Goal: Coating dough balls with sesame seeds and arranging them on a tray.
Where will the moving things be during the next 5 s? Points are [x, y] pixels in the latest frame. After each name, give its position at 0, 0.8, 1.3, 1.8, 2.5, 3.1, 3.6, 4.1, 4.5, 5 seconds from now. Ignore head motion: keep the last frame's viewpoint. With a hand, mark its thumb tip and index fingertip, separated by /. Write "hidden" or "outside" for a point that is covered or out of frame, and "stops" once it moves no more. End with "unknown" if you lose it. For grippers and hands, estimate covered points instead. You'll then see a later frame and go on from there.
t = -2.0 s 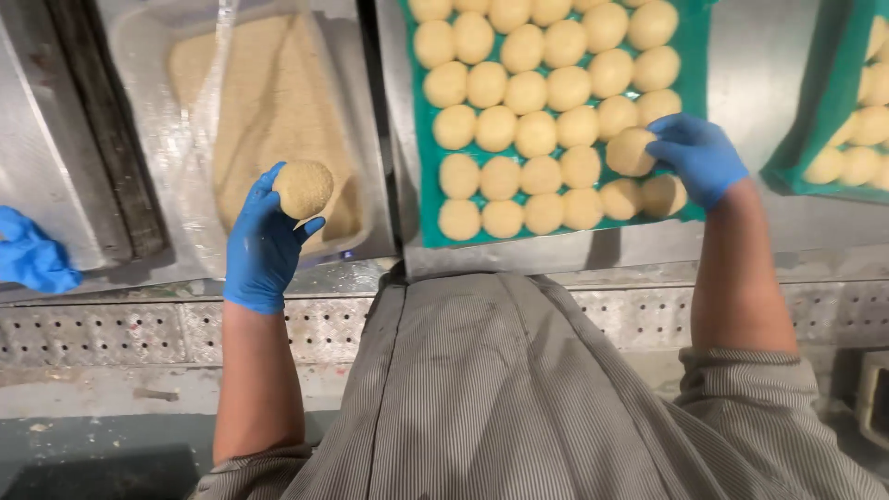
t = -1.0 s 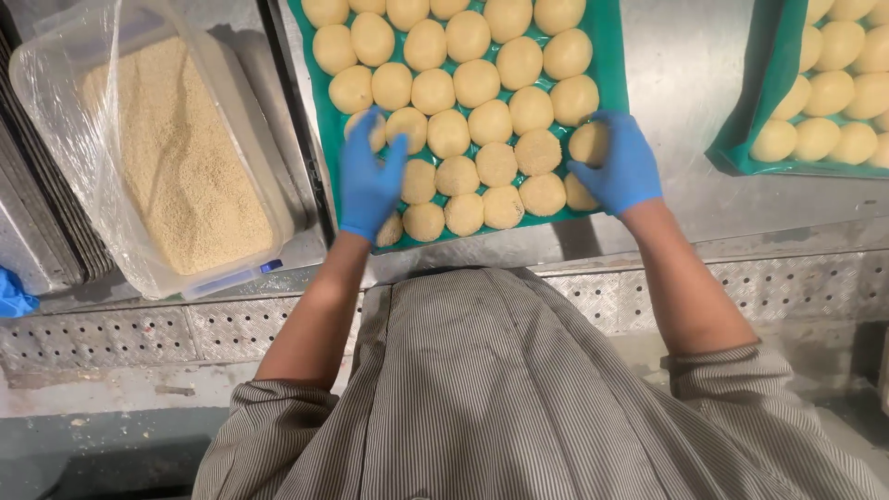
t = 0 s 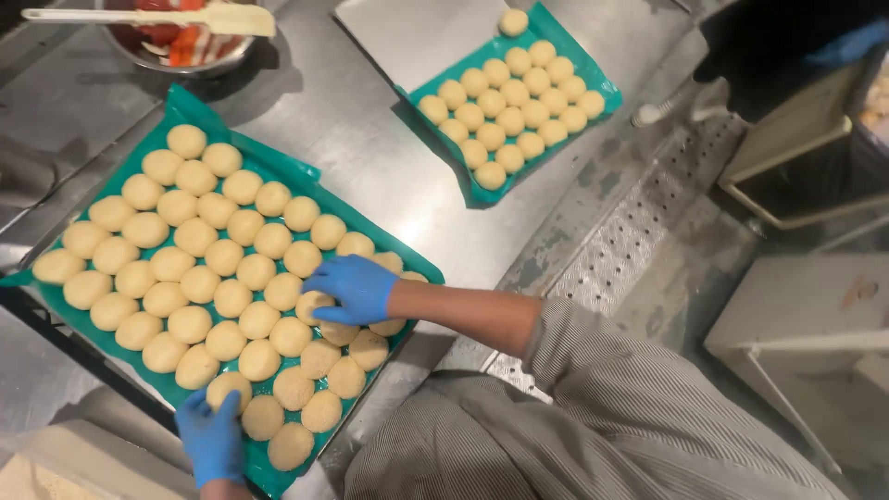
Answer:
dough ball: [228, 393] [174, 480] outside outside [202, 437] [204, 390] [203, 394] [202, 398] [222, 387] [247, 359]
dough ball: [258, 360] [257, 347] [260, 304] [197, 493] [224, 392] [317, 305] [327, 297] [330, 302] [329, 309] [271, 334]
left hand: [242, 392]/[209, 391] outside/[155, 473] outside outside unknown
right hand: [313, 309]/[306, 283] [275, 340]/[244, 341] [274, 303]/[245, 285] [208, 487]/[191, 477] [232, 373]/[213, 367] [319, 296]/[309, 283] [330, 288]/[317, 280] [332, 291]/[319, 282] [330, 295]/[318, 287] [273, 333]/[263, 318]

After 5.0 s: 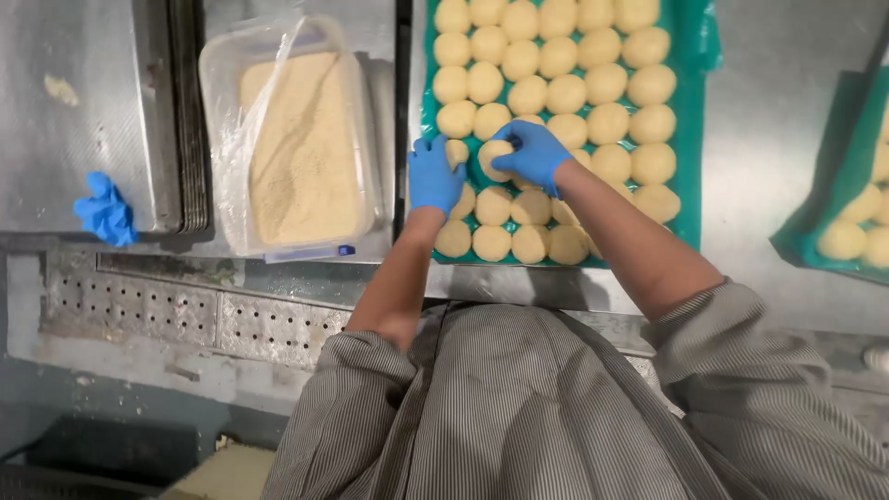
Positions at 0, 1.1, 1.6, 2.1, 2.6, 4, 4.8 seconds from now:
dough ball: hidden [539, 170] [545, 185] [424, 184] [287, 231] [546, 171] hidden
dough ball: hidden [570, 172] [579, 186] [622, 147] [331, 224] hidden hidden
left hand: [463, 167]/[443, 136] [540, 191]/[531, 165] [541, 208]/[542, 184] [401, 174]/[423, 163] [311, 233]/[305, 213] [522, 171]/[530, 151] [576, 163]/[588, 138]
right hand: [494, 158]/[497, 138] [558, 189]/[567, 171] [571, 201]/[580, 180] [649, 127]/[636, 122] [358, 228]/[353, 208] [534, 199]/[549, 141] [609, 183]/[616, 160]

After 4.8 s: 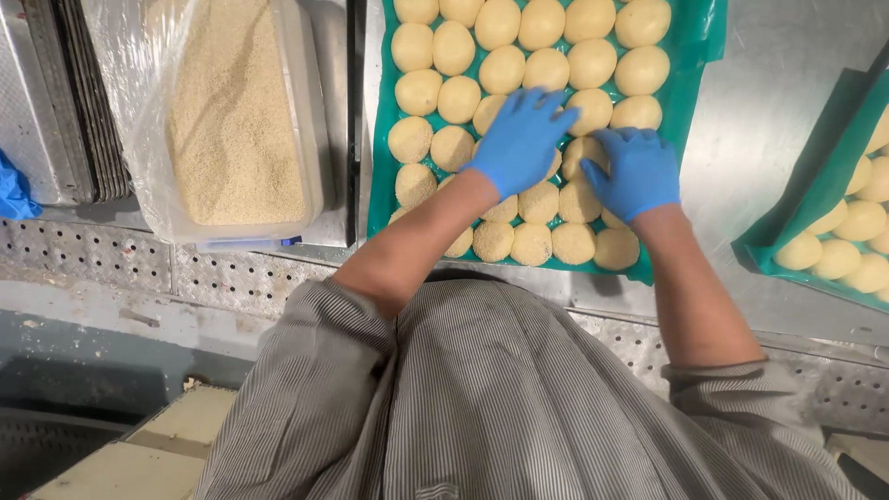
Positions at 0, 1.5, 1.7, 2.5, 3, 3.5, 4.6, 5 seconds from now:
dough ball: [583, 157] [576, 165] [595, 153] [266, 233] [191, 175] [208, 189] [636, 153] [610, 164]
dough ball: hidden hidden hidden [324, 129] [280, 172] [541, 144] [582, 152] [582, 152]
left hand: [550, 141]/[568, 114] [557, 227]/[572, 195] [558, 228]/[569, 198] [274, 224]/[300, 202] [232, 179]/[221, 153] [211, 180]/[228, 170] [434, 102]/[415, 64] [431, 88]/[430, 66]
right hand: [583, 168]/[595, 142] [570, 180]/[585, 149] [591, 165]/[613, 131] [335, 130]/[332, 103] [296, 183]/[287, 173] [564, 149]/[570, 125] [620, 168]/[651, 129] [452, 102]/[456, 79]

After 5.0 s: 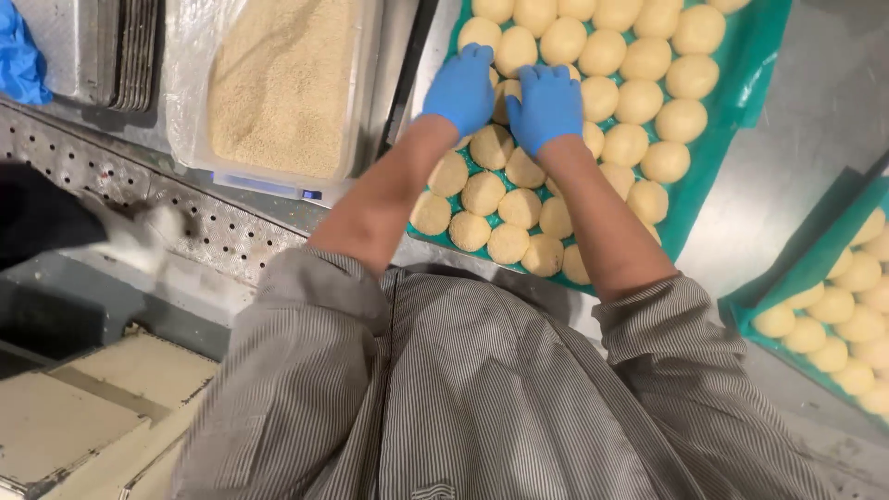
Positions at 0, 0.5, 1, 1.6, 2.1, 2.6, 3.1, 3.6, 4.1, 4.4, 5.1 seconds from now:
dough ball: [486, 79] [482, 76] [491, 67] [292, 125] [282, 130] [432, 100] [550, 92] [529, 102] stops
dough ball: [508, 100] [503, 103] [542, 89] [330, 135] [438, 79] [493, 87] stops
dough ball: [547, 116] [547, 116] [547, 116] [547, 116] hidden hidden hidden hidden hidden [576, 149] [482, 89]
dough ball: [589, 140] [589, 140] [589, 140] [589, 140] [589, 140] [589, 140] [593, 140] [596, 140] [601, 148] [608, 154] [641, 117]
left hand: [484, 81]/[487, 59] [483, 84]/[468, 66] [496, 86]/[488, 39] [293, 133]/[285, 109] [278, 141]/[276, 120] [402, 97]/[418, 65] [507, 101]/[521, 77] [572, 138]/[575, 126] [577, 154]/[575, 134] [561, 156]/[592, 127] [456, 79]/[484, 69]
right hand: [506, 99]/[516, 79] [506, 122]/[521, 94] [519, 114]/[535, 84] [333, 152]/[332, 137] [464, 88]/[467, 67] [538, 74]/[542, 60] [528, 110]/[561, 61] [597, 137]/[605, 129] [592, 154]/[609, 131] [594, 171]/[607, 116] [696, 107]/[666, 87]

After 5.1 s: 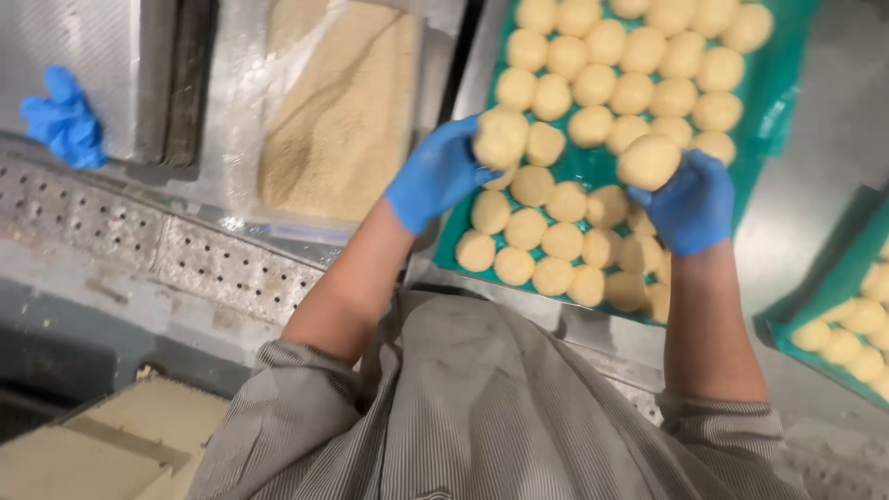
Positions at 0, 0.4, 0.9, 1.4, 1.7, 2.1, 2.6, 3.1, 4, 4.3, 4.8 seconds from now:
dough ball: [500, 139] [304, 168] [271, 169] [435, 166] [618, 171] [625, 173] hidden hidden [586, 167] stops
dough ball: [649, 161] [356, 159] [405, 158] [566, 158] [563, 159] [559, 161] stops
dough ball: [657, 176] [657, 176] [657, 176] [657, 176] [656, 177] [655, 178] [653, 180] [660, 186] [474, 195] [377, 200] [260, 205]
dough ball: [697, 192] [697, 192] [697, 192] [697, 192] [697, 192] [697, 192] hidden hidden hidden [435, 147] [323, 91]
left hand: [475, 130]/[499, 119] [320, 170]/[314, 149] [274, 179]/[277, 159] [403, 158]/[426, 141] [585, 158]/[595, 144] [579, 183]/[595, 162] [611, 192]/[626, 177] [622, 207]/[632, 178] [421, 245]/[424, 208] [397, 224]/[392, 167] [244, 210]/[268, 188]
right hand: [699, 151]/[669, 132] [352, 174]/[353, 151] [423, 160]/[416, 135] [583, 149]/[582, 144] [597, 193]/[631, 139] [602, 193]/[627, 165] [648, 196]/[668, 170] [640, 192]/[671, 180] unknown

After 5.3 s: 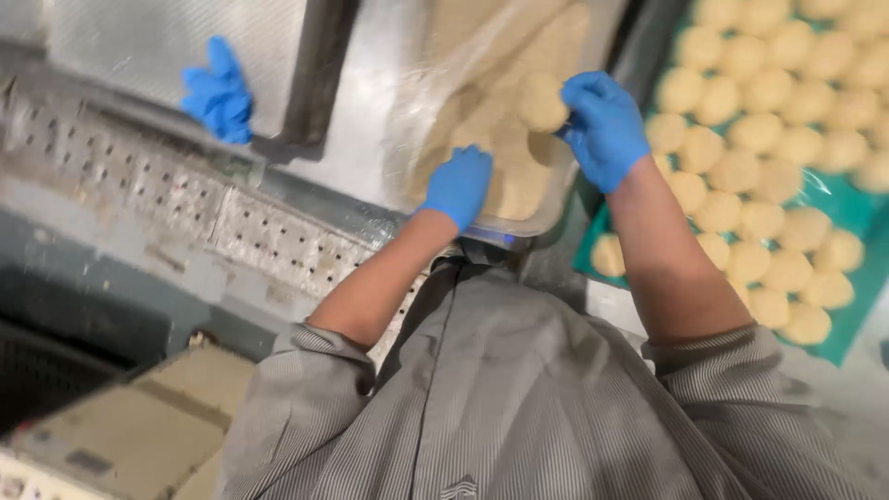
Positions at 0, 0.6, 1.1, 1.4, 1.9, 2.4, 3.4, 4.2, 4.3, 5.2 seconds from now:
dough ball: [451, 191] [483, 182] [801, 227] [828, 225] [819, 222] stops
dough ball: [543, 101] [768, 203] stops
dough ball: [679, 92] [679, 92] [679, 92] [657, 107] hidden hidden [651, 119] [397, 113] [411, 94] [613, 126]
dough ball: [717, 100] [717, 100] [717, 100] [717, 100] [681, 124] [680, 127] [727, 84] [438, 78] [461, 65] [638, 97]
left hand: [477, 170]/[482, 161] [466, 179]/[474, 160] [764, 192]/[766, 186] [667, 127]/[651, 95] [640, 125]/[644, 92] [658, 115]/[659, 89] [649, 128]/[653, 73] [406, 133]/[390, 102] [419, 121]/[414, 91] [589, 136]/[583, 103]
right hand: [566, 97]/[567, 87] [803, 195]/[798, 190] [778, 251]/[829, 196] [806, 236]/[851, 216] [685, 150]/[696, 116] [667, 137]/[680, 109] [730, 79]/[694, 71] [446, 88]/[442, 69] [471, 70]/[471, 45] [630, 136]/[642, 86]

